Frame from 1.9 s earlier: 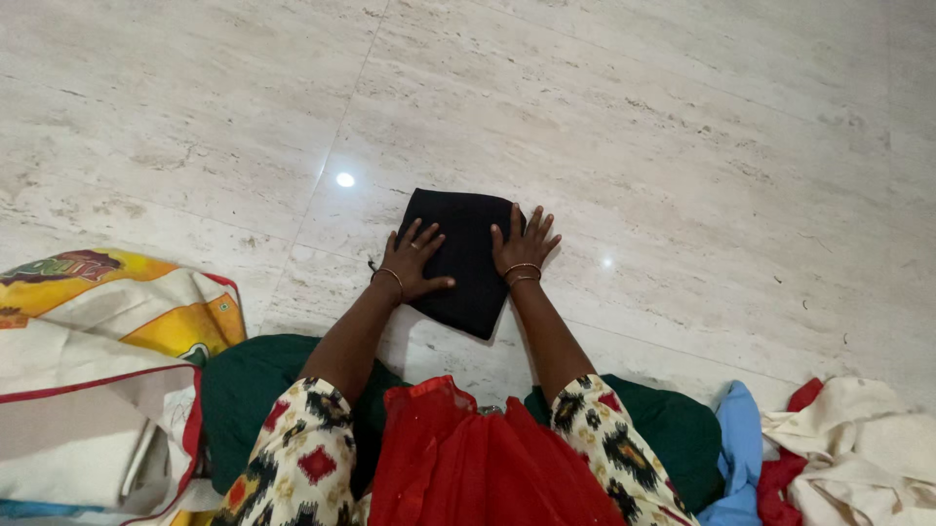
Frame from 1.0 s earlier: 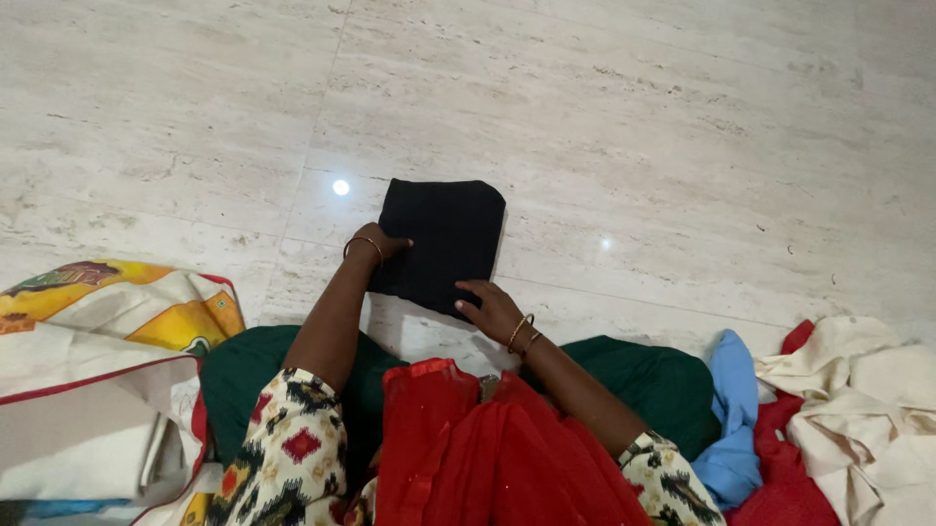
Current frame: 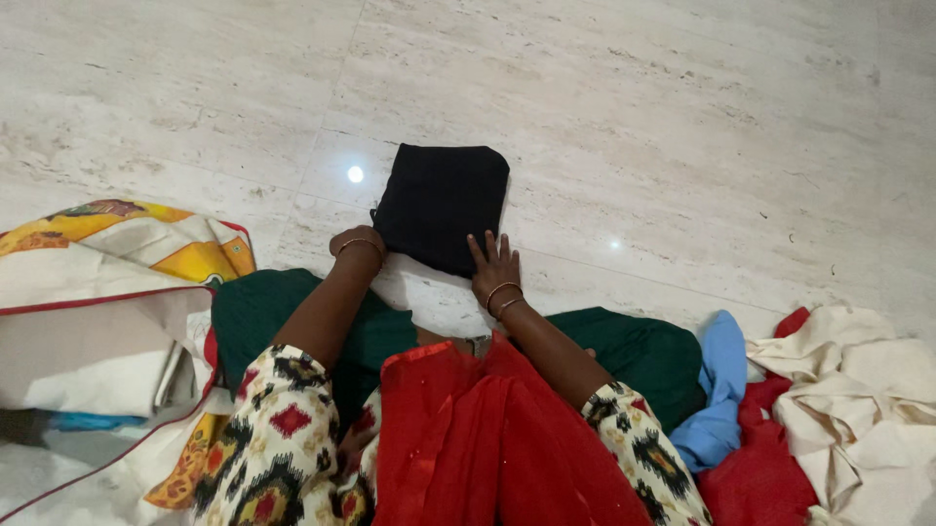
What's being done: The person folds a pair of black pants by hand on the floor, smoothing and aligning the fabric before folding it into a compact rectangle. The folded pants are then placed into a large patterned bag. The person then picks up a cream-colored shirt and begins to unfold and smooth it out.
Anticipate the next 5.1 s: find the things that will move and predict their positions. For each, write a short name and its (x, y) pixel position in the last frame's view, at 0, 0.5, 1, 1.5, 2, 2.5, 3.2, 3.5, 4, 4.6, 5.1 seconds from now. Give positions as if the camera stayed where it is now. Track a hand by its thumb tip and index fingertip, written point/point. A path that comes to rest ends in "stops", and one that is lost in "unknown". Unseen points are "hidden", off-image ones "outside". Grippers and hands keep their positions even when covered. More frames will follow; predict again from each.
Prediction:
black pants: (442, 206) (434, 208) (442, 211) (449, 213) (450, 204) (480, 198) (477, 225) (472, 224) stops
left hand: (374, 250)/(370, 251) (360, 257)/(351, 256) (402, 213)/(384, 220) (426, 223)/(412, 220) (419, 202)/(417, 184) (464, 235)/(482, 214) (465, 185)/(471, 170) (479, 205)/(481, 177) (481, 211)/(466, 180) stops
right hand: (475, 276)/(470, 237) (467, 284)/(484, 241) (450, 292)/(454, 255) (457, 292)/(458, 259) (470, 276)/(481, 251) (468, 285)/(474, 265) (492, 185)/(489, 173) (471, 210)/(481, 179) (464, 212)/(479, 183) (464, 207)/(497, 183) (463, 213)/(501, 185)

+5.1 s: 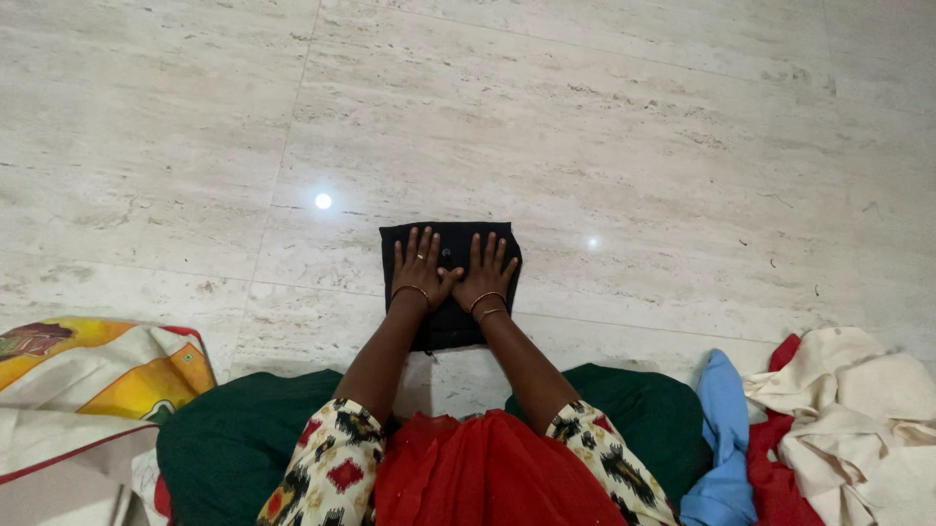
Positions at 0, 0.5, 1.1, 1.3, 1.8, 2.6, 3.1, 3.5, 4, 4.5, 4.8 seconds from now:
black pants: (449, 282) (448, 280) (456, 286) (460, 283) (467, 287) (469, 290) (465, 290) (434, 332) outside outside outside
left hand: (461, 269)/(433, 232) (460, 266)/(432, 229) (494, 357)/(487, 298) (476, 330)/(494, 291) (460, 342)/(493, 339) (469, 345)/(480, 330) (463, 340)/(497, 317) (382, 347)/(401, 270) outside outside outside/(148, 493)
right hand: (441, 271)/(479, 234) (445, 303)/(463, 254) (564, 348)/(570, 313) (619, 368)/(628, 340) (617, 354)/(622, 334) (616, 351)/(621, 333) (612, 352)/(617, 334) (616, 351)/(622, 334) (627, 352)/(631, 337) (617, 356)/(624, 341) (613, 351)/(620, 336)

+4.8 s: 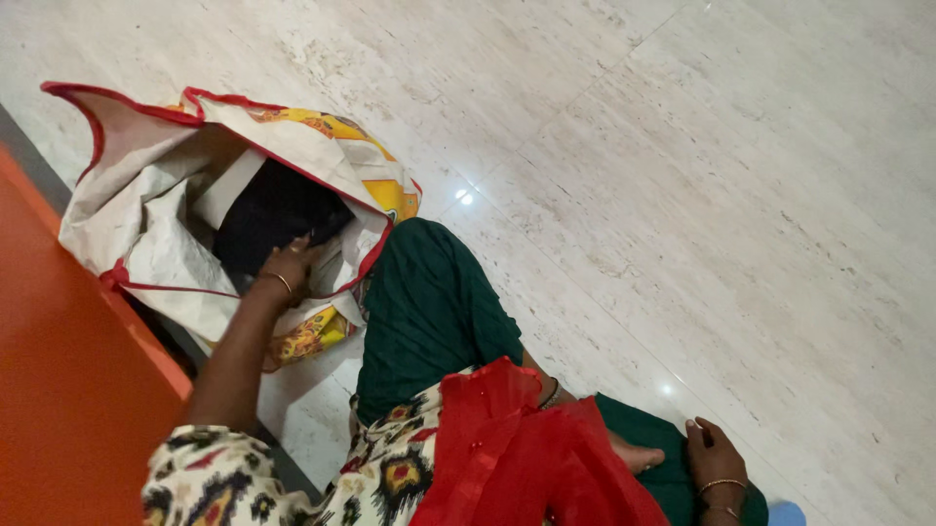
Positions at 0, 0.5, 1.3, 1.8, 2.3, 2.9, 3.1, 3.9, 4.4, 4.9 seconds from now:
black pants: (278, 216) (297, 231) (283, 223) (267, 206) (269, 202) (276, 210) (264, 196) (280, 206) stops
large patterned bag with red trim: (234, 226) (234, 226) (234, 226) (234, 226) (234, 226) (234, 226) (234, 226) (234, 226) (234, 223) (235, 207)
left hand: (302, 278)/(327, 245) (233, 204)/(230, 196) (239, 149)/(231, 146) (324, 193)/(274, 167) (327, 196)/(283, 167) (362, 232)/(325, 196) (348, 205)/(313, 172) (382, 229)/(356, 207) (399, 191)/(389, 197) (307, 202)/(314, 196)
right hand: (688, 418)/(697, 417) (686, 414)/(697, 413) (676, 430)/(697, 431) (680, 437)/(700, 436) (680, 438)/(698, 436) (681, 437)/(697, 434) (680, 439)/(694, 437) (685, 441)/(699, 439) (687, 434)/(698, 430) (684, 433)/(695, 429)

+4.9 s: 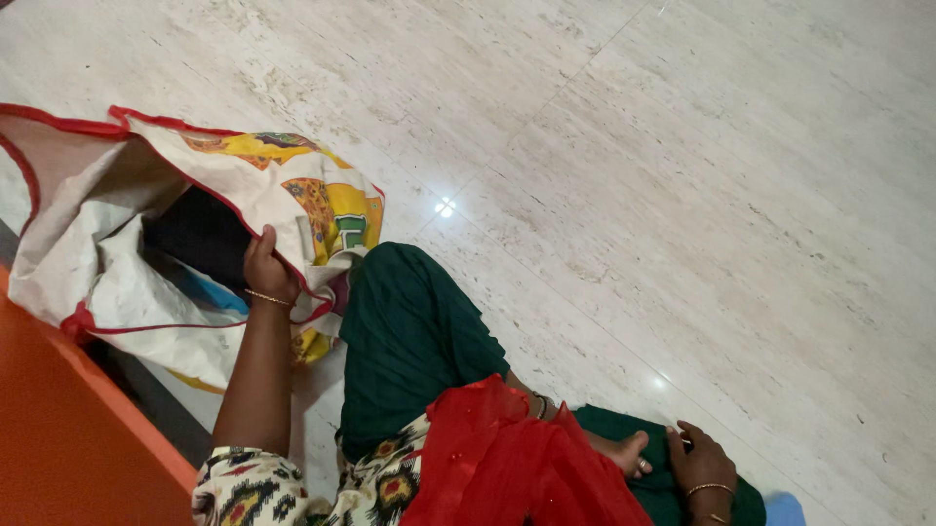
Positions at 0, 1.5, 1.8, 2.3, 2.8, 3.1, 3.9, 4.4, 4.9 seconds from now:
large patterned bag with red trim: (193, 245) (231, 250) stops
left hand: (271, 233)/(278, 227) (560, 401)/(534, 394) (588, 411)/(552, 417) (576, 438)/(560, 424) (581, 438)/(560, 428) (582, 428)/(560, 417) (608, 383)/(622, 412) (558, 364)/(555, 344) (517, 334)/(509, 315)
right hand: (668, 429)/(680, 424) (684, 419)/(693, 414) (683, 416)/(692, 411) (686, 415)/(693, 409) (689, 417)/(696, 414) (703, 411)/(710, 409) (642, 471)/(652, 446) outside outside

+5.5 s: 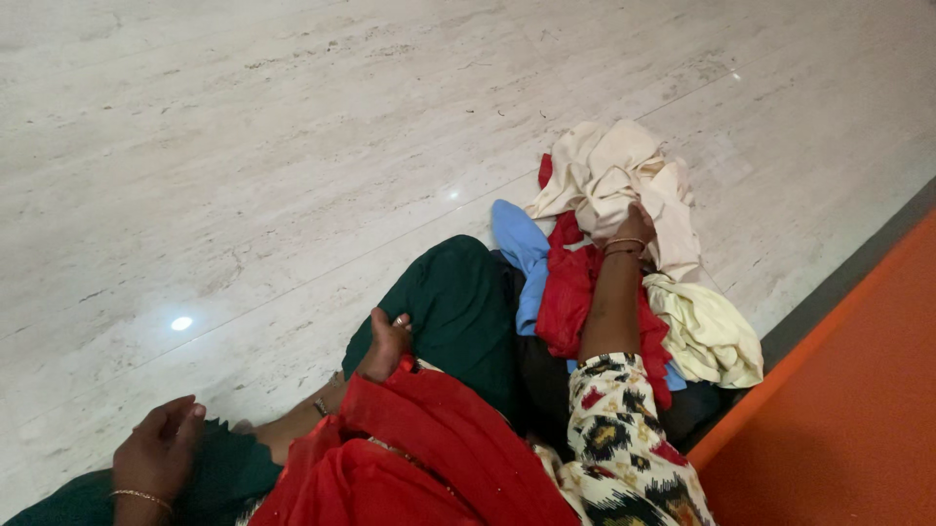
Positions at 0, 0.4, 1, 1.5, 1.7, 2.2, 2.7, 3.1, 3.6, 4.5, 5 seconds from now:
cream-colored shirt: (622, 187) (481, 212) (373, 294) (350, 283) (232, 289) (227, 297) (242, 292) (198, 300) (219, 284) (143, 326) (85, 351)
left hand: (199, 410)/(184, 408) (245, 376)/(205, 343) (325, 395)/(299, 358) (210, 352)/(214, 339) (144, 349)/(149, 329) (120, 351)/(126, 321) (133, 327)/(120, 327) outside (150, 328)/(66, 307) outside (164, 393)/(68, 371)
right hand: (631, 196)/(632, 190) (364, 290)/(364, 260) (420, 236)/(425, 218) (497, 185)/(495, 184) (373, 188)/(363, 167) (294, 245)/(286, 234) (309, 310)/(317, 297) (347, 186)/(346, 202) (281, 260)/(279, 257) (233, 138)/(204, 131) (69, 274)/(19, 242)

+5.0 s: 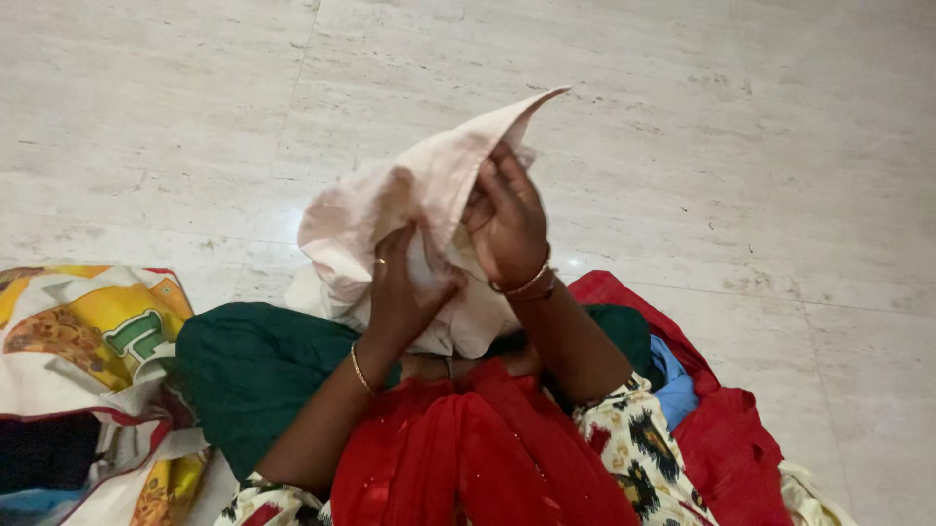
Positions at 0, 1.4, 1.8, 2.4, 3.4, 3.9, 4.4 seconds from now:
cream-colored shirt: (417, 226) (369, 239) (464, 168) (434, 222) (411, 220) (407, 232) (406, 229)
left hand: (447, 276)/(412, 231) (98, 178)/(98, 172) (383, 55)/outside (435, 314)/(421, 275) (457, 316)/(456, 315) (419, 300)/(420, 280) (348, 256)/(343, 261)
right hand: (484, 169)/(470, 141) (567, 215)/(564, 210) (653, 166)/(658, 141) (452, 321)/(450, 307) (444, 358)/(438, 349) (521, 343)/(520, 334) (522, 304)/(526, 316)

